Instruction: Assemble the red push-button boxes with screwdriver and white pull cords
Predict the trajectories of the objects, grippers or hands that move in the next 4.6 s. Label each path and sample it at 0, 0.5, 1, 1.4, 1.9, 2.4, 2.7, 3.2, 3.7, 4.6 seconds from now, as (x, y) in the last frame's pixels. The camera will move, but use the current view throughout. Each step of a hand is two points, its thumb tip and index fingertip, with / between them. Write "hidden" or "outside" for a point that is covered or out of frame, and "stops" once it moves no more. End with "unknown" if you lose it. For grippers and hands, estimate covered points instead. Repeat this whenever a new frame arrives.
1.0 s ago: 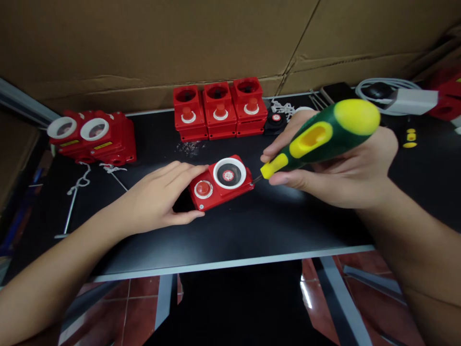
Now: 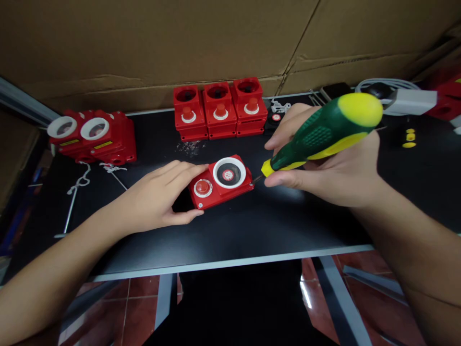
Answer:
green and yellow screwdriver: (317, 136) (309, 133) (316, 134) (306, 130) (303, 137) (300, 122) (283, 121) (298, 126) (301, 126) (315, 135)
right hand: (252, 191)/(267, 160) (264, 186)/(276, 142) (254, 189)/(266, 162) (265, 176)/(260, 166) (255, 189)/(266, 155) (247, 189)/(246, 168) (253, 182)/(248, 150) (250, 191)/(242, 165) (263, 177)/(247, 151) (247, 188)/(252, 167)

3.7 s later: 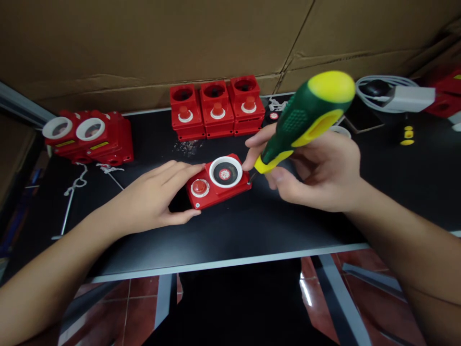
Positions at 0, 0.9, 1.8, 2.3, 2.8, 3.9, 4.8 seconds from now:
green and yellow screwdriver: (297, 125) (311, 133) (289, 141) (312, 141) (286, 118) (306, 115) (264, 162)
right hand: (260, 176)/(243, 151) (244, 188)/(249, 167) (245, 196)/(252, 165) (243, 201)/(248, 176) (254, 172)/(245, 155) (262, 173)/(254, 153) (246, 187)/(276, 177)

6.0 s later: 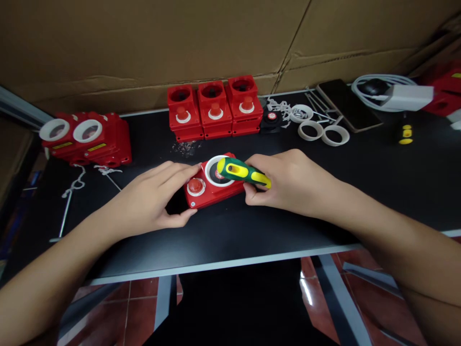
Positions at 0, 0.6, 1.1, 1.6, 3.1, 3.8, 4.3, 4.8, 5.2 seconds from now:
green and yellow screwdriver: (246, 173) (362, 101) (322, 127) (323, 127) (299, 122) (316, 140) (290, 111) (286, 112) (327, 149)
right hand: (248, 184)/(248, 180) (312, 139)/(274, 150) (284, 165)/(264, 168) (267, 173)/(260, 169) (252, 184)/(251, 140) (241, 201)/(238, 164) (245, 195)/(239, 161) (245, 182)/(249, 158) (242, 195)/(255, 174)

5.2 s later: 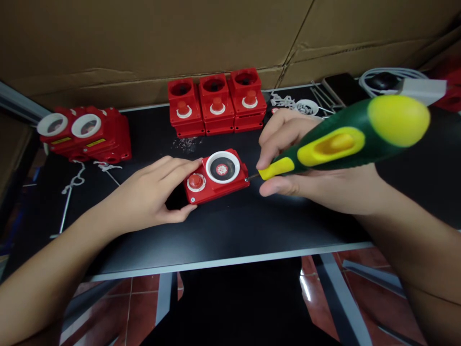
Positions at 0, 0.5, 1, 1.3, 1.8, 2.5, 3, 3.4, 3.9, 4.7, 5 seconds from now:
red push-button box with white-ringed speaker: (216, 177) (216, 177) (216, 177) (216, 178) (215, 178) (206, 177) (212, 177) (214, 179) (217, 182) (214, 186) (217, 181)
green and yellow screwdriver: (335, 143) (339, 135) (329, 116) (323, 113) (338, 112) (273, 170) (263, 176) (265, 179) (266, 174) (316, 121) (341, 95)
left hand: (192, 200)/(205, 165) (191, 201)/(205, 165) (192, 201)/(204, 166) (192, 202)/(206, 167) (190, 201)/(205, 167) (180, 201)/(195, 156) (193, 204)/(201, 170) (194, 203)/(203, 171) (197, 205)/(208, 173) (200, 212)/(196, 148) (189, 197)/(195, 145)
right hand: (244, 192)/(258, 170) (255, 191)/(272, 168) (259, 176)/(270, 159) (246, 179)/(268, 151) (268, 163)/(254, 141) (244, 188)/(252, 182) (254, 180)/(245, 174) (257, 182)/(254, 180) (254, 185)/(261, 184) unknown

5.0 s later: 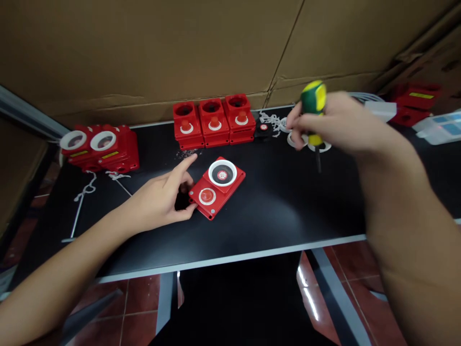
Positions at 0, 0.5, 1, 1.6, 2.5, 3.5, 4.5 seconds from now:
red push-button box with white-ringed speaker: (217, 187) (220, 181) (222, 187) (222, 195) stops
green and yellow screwdriver: (314, 115) (271, 163) (312, 117) (298, 125) (287, 138) (270, 133) (281, 132)
left hand: (191, 202)/(197, 156) (190, 193)/(199, 168) (197, 201)/(203, 176) (199, 217)/(210, 191) (200, 214)/(209, 189) (198, 214)/(209, 189) (199, 215)/(211, 192)
right hand: (290, 129)/(287, 137) (255, 174)/(242, 165) (289, 92)/(283, 120) (256, 143)/(258, 149) (243, 170)/(242, 163) (245, 167)/(247, 150) (246, 173)/(251, 149)

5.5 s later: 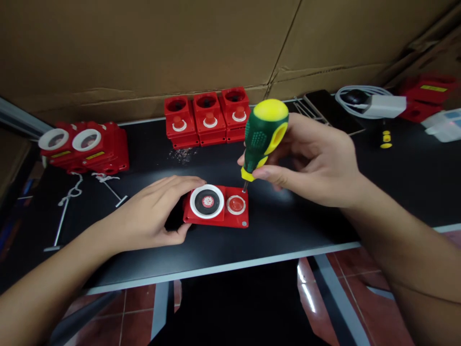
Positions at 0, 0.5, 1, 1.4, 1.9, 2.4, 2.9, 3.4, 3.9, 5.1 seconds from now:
green and yellow screwdriver: (261, 140) (288, 138) (280, 130) (280, 128) (277, 127) (279, 135) (280, 124) (273, 127) (268, 125) (274, 126)
left hand: (186, 215)/(205, 187) (189, 215)/(204, 184) (193, 218)/(201, 183) stops
right hand: (242, 191)/(244, 152) (235, 188)/(245, 172) (239, 185)/(240, 157) (238, 180)/(240, 157) (239, 176)/(239, 166) (251, 187)/(250, 182) (236, 182)/(245, 159) (240, 181)/(247, 162) (239, 183)/(236, 158) (240, 175)/(235, 153)

